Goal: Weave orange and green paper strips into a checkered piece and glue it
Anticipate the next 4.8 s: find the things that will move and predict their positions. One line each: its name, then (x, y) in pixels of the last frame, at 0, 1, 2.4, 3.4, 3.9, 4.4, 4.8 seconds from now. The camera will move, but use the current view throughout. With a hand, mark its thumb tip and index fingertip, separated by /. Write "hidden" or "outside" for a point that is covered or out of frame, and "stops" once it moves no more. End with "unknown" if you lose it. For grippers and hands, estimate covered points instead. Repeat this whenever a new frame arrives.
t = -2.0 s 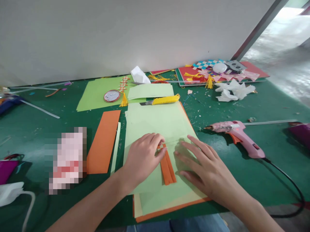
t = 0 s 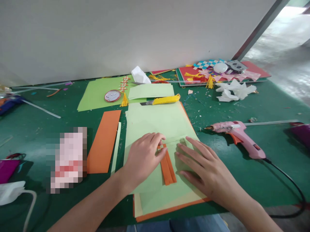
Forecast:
left hand: (163, 147)/(164, 143) (166, 152)/(172, 142) (164, 151)/(170, 147) (166, 145)/(169, 146) (169, 148)/(167, 139) (161, 141)/(166, 139) (160, 141)/(166, 134)
right hand: (184, 169)/(177, 155) (191, 152)/(189, 143) (185, 162)/(179, 153) (183, 162)/(171, 155) (184, 163)/(167, 155) (192, 164)/(177, 154) (234, 147)/(248, 139)

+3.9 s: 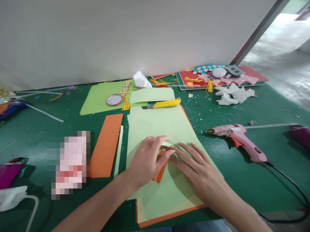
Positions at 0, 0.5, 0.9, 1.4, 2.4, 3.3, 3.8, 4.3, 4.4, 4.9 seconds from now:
pink hot glue gun: (238, 135) (238, 135) (237, 134) (238, 132) (199, 132) (200, 132) (201, 131) (202, 131) (205, 130) (235, 128)
left hand: (171, 151)/(169, 143) (164, 144)/(168, 143) (163, 144)/(168, 137) (162, 144)/(167, 134) (161, 143)/(166, 133) (161, 143)/(166, 133) (162, 143)/(166, 133) (162, 143)/(166, 134) (162, 143)/(166, 133) (165, 147)/(171, 132)
right hand: (186, 167)/(170, 158) (194, 167)/(180, 158) (235, 150)/(249, 142) (234, 142)/(246, 140) (201, 144)/(208, 136) (202, 144)/(208, 134) (203, 145)/(209, 135) (203, 145)/(211, 134) (205, 145)/(213, 133) (230, 142)/(245, 131)

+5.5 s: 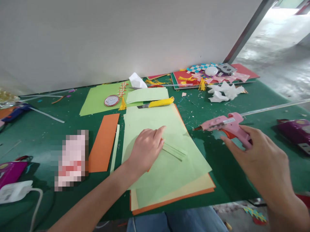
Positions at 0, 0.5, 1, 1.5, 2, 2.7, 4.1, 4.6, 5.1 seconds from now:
woven orange and green paper strips: (165, 149) (166, 149) (160, 150) (159, 151) (155, 117) (159, 135) (163, 140) stops
pink hot glue gun: (230, 126) (230, 126) (230, 127) (223, 128) (224, 128) (223, 128) (223, 128) (223, 129) (214, 125)
left hand: (160, 139)/(166, 130) (162, 141)/(165, 130) (164, 134)/(164, 125) (158, 148)/(166, 131) (148, 129)/(156, 124) (157, 147)/(160, 139) (155, 144)/(163, 142) (160, 142)/(164, 136) (158, 141)/(161, 139)
right hand: (223, 137)/(238, 127) (224, 137)/(239, 128) (224, 137)/(238, 128) (218, 136)/(230, 129) (218, 136)/(230, 129) (218, 136)/(231, 130) (217, 137)/(230, 129) (218, 138)/(230, 130) (210, 136)/(222, 126)

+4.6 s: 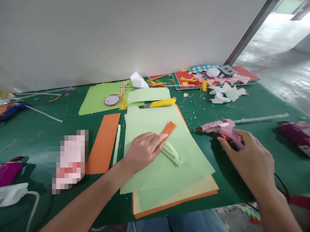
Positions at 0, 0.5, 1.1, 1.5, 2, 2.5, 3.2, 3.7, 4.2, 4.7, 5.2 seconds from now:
pink hot glue gun: (226, 130) (217, 126) (188, 130) (186, 130) (185, 130) (185, 130) (186, 130) (186, 130) (186, 130) (190, 130) (210, 127)
left hand: (163, 143)/(167, 137) (161, 142)/(164, 140) (159, 142)/(161, 143) (158, 142)/(161, 142) (158, 142)/(161, 143) (158, 142)/(161, 143) (158, 142)/(161, 143) (158, 142)/(161, 142) (157, 141)/(160, 138) stops
right hand: (220, 139)/(233, 131) (214, 137)/(225, 128) (191, 141)/(195, 131) (189, 141)/(193, 131) (190, 142)/(192, 132) (190, 141)/(192, 133) (191, 141)/(192, 132) (190, 142)/(193, 132) (191, 143)/(194, 134) (191, 143)/(198, 131) (207, 139)/(219, 129)

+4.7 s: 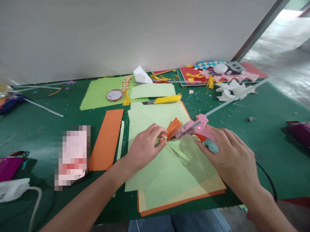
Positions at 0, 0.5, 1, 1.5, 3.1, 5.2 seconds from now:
pink hot glue gun: (200, 127) (221, 125) (229, 126) (227, 128) stops
right hand: (200, 141)/(207, 129) (216, 137)/(229, 127) (223, 137)/(237, 128) (216, 142)/(226, 130) unknown

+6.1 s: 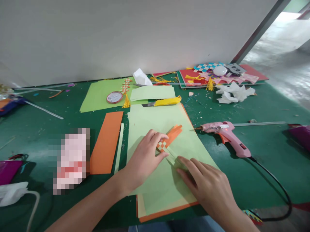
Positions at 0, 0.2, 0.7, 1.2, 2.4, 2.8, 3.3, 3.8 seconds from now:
woven orange and green paper strips: (168, 144) (170, 145) (182, 157) (179, 154) (174, 150) (171, 147) (164, 141) (167, 144)
left hand: (165, 151)/(167, 141) (166, 150)/(169, 141) (174, 160)/(174, 145) (173, 158)/(172, 141) (168, 155)/(168, 139) (166, 151)/(166, 136) (159, 141)/(163, 135) (161, 144)/(167, 136)
right hand: (182, 169)/(180, 160) (181, 169)/(180, 159) (180, 159)/(197, 174) (221, 149)/(217, 161) unknown

